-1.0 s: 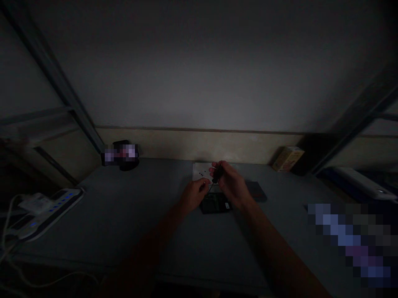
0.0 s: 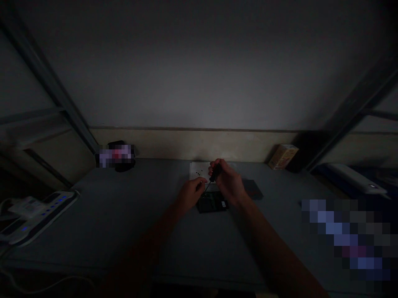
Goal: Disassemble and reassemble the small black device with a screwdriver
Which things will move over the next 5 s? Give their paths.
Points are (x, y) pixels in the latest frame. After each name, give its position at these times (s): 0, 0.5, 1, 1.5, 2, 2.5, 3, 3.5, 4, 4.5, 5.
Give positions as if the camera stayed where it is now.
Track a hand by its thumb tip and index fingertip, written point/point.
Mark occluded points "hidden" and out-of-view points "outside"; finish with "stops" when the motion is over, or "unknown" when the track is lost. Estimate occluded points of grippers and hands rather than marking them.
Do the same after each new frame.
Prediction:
right hand: (222, 161)/(217, 164) (224, 158)/(220, 163) (219, 163)/(221, 167) (222, 158)/(218, 164) (222, 159)/(217, 164) (216, 163)/(217, 169) (211, 166)/(212, 173) (209, 160)/(200, 166) (219, 157)/(207, 160) (222, 156)/(212, 161) (215, 161)/(214, 167)

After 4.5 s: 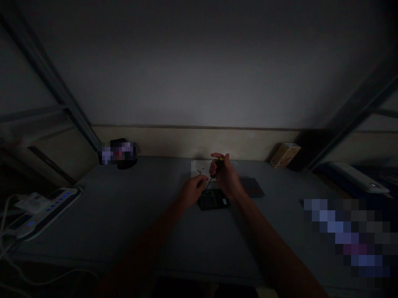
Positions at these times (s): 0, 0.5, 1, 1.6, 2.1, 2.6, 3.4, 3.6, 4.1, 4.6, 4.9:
right hand: (224, 154)/(215, 159) (217, 160)/(217, 165) (218, 159)/(215, 162) (221, 156)/(214, 162) (224, 154)/(216, 157) (221, 157)/(219, 160) (221, 156)/(221, 161) (226, 155)/(218, 157) (220, 158)/(222, 163) (221, 156)/(217, 159) (220, 159)/(219, 164)

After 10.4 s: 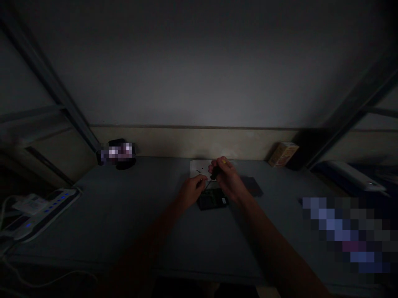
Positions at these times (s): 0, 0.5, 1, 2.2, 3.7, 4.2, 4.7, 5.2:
right hand: (218, 159)/(220, 165) (223, 155)/(219, 160) (225, 154)/(223, 161) (220, 158)/(218, 161) (221, 158)/(218, 162) (218, 159)/(214, 163) (223, 155)/(218, 160) (219, 160)/(220, 165)

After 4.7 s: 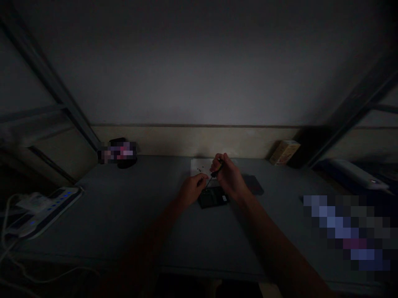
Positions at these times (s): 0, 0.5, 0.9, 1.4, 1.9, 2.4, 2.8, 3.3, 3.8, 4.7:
black and yellow screwdriver: (214, 174) (213, 175) (212, 173) (250, 161) (249, 186) (234, 196) (224, 196) (243, 156) (218, 165) (217, 167)
small black device body: (213, 196) (213, 196) (213, 196) (213, 196) (213, 194) (211, 194) (211, 193) (212, 185) stops
dark gray device cover: (253, 185) (253, 185) (253, 185) (253, 185) (245, 190) (222, 195) (213, 192) hidden hidden hidden
left hand: (206, 180)/(209, 180) (206, 180)/(209, 181) (206, 179)/(209, 182) (207, 181)/(210, 180) (206, 212)/(210, 187) (206, 210)/(210, 187) (207, 212)/(213, 180) (206, 191)/(210, 183) (202, 180)/(205, 178) (192, 169)/(196, 177)
right hand: (224, 153)/(219, 158) (220, 158)/(221, 163) (219, 158)/(217, 160) (246, 160)/(245, 158) (256, 195)/(242, 182) (236, 207)/(221, 188) (225, 204)/(212, 187) (261, 141)/(245, 148) (222, 161)/(220, 163) (222, 162)/(219, 165)

